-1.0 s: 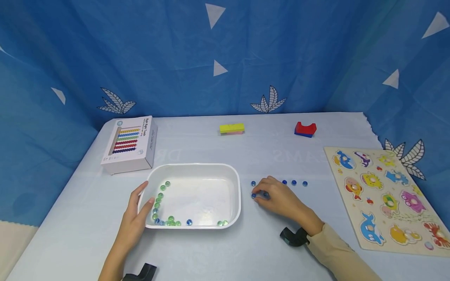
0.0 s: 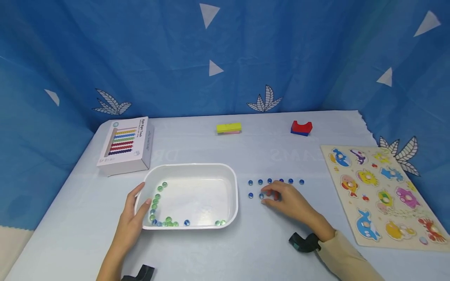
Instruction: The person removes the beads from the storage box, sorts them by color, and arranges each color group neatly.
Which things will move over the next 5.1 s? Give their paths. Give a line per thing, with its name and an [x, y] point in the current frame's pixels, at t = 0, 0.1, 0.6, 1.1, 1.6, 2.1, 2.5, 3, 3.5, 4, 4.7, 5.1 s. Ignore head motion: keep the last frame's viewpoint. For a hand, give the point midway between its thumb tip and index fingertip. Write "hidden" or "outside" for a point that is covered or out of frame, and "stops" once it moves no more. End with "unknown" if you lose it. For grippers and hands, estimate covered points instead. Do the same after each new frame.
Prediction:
blue glass bead: [187, 222] [187, 222] [187, 222] [187, 222] [187, 222] [187, 222] [187, 222] [183, 224] [216, 193] [277, 197] [271, 194] [272, 194]
right hand: [262, 199] [262, 199] [265, 196] [302, 170] [280, 172] [198, 183] [187, 220] [183, 227] [216, 197] [277, 201] [271, 198] [271, 198]

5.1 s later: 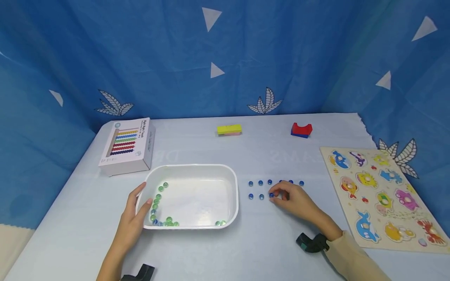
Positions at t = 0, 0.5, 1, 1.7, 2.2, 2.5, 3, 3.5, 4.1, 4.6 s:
blue glass bead: hidden hidden hidden hidden [166, 186] [166, 186] [166, 186] [166, 186] [168, 182] [257, 176]
right hand: [271, 199] [271, 199] [271, 199] [278, 192] [278, 191] [276, 191] [220, 175] [177, 179] [169, 184] [256, 178]

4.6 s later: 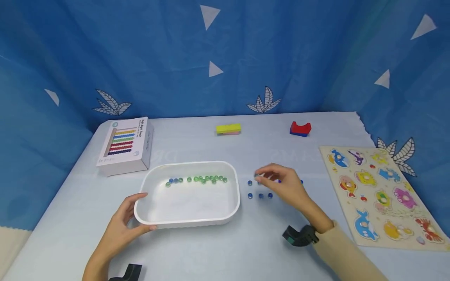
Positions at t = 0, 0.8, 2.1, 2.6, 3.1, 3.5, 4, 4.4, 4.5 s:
blue glass bead: [257, 176] [283, 194] stops
right hand: [256, 177] [283, 198] [283, 196] [271, 196] [270, 197] [272, 196] [259, 178] [194, 177] [176, 178]

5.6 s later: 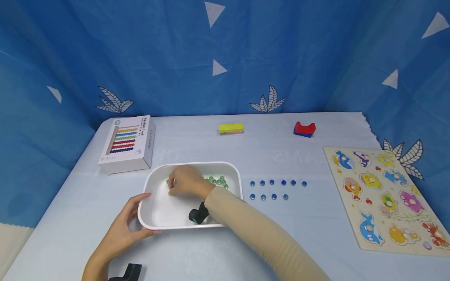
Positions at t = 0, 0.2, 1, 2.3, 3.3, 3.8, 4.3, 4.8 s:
blue glass bead: [171, 183] [166, 195] [261, 182] [297, 196] stops
blue glass bead: [179, 184] [179, 184] [179, 184] [179, 184] [179, 184] [171, 182] [174, 184] [171, 179]
right hand: [167, 193] [163, 198] [257, 185] [297, 200] [190, 165] [167, 183] [169, 189] [169, 180]

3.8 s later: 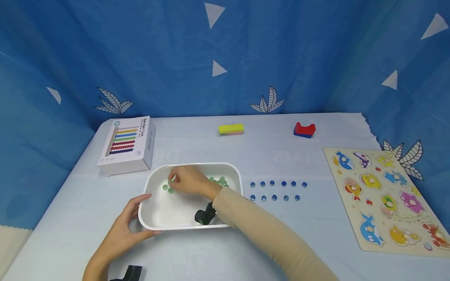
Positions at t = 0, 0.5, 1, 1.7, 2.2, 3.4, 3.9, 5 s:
blue glass bead: [172, 183] [175, 185] [171, 180] [300, 178] [308, 196] stops
right hand: [167, 185] [169, 190] [169, 181] [297, 179] [308, 199] [259, 170] [177, 179] [177, 184]

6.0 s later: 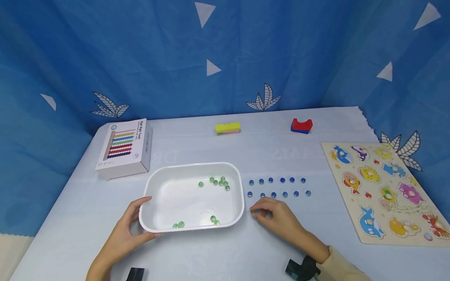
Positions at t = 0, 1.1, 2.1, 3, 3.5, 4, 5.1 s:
right hand: [251, 215] [256, 196] [251, 200] [261, 195] [262, 198] [227, 182] [205, 185]

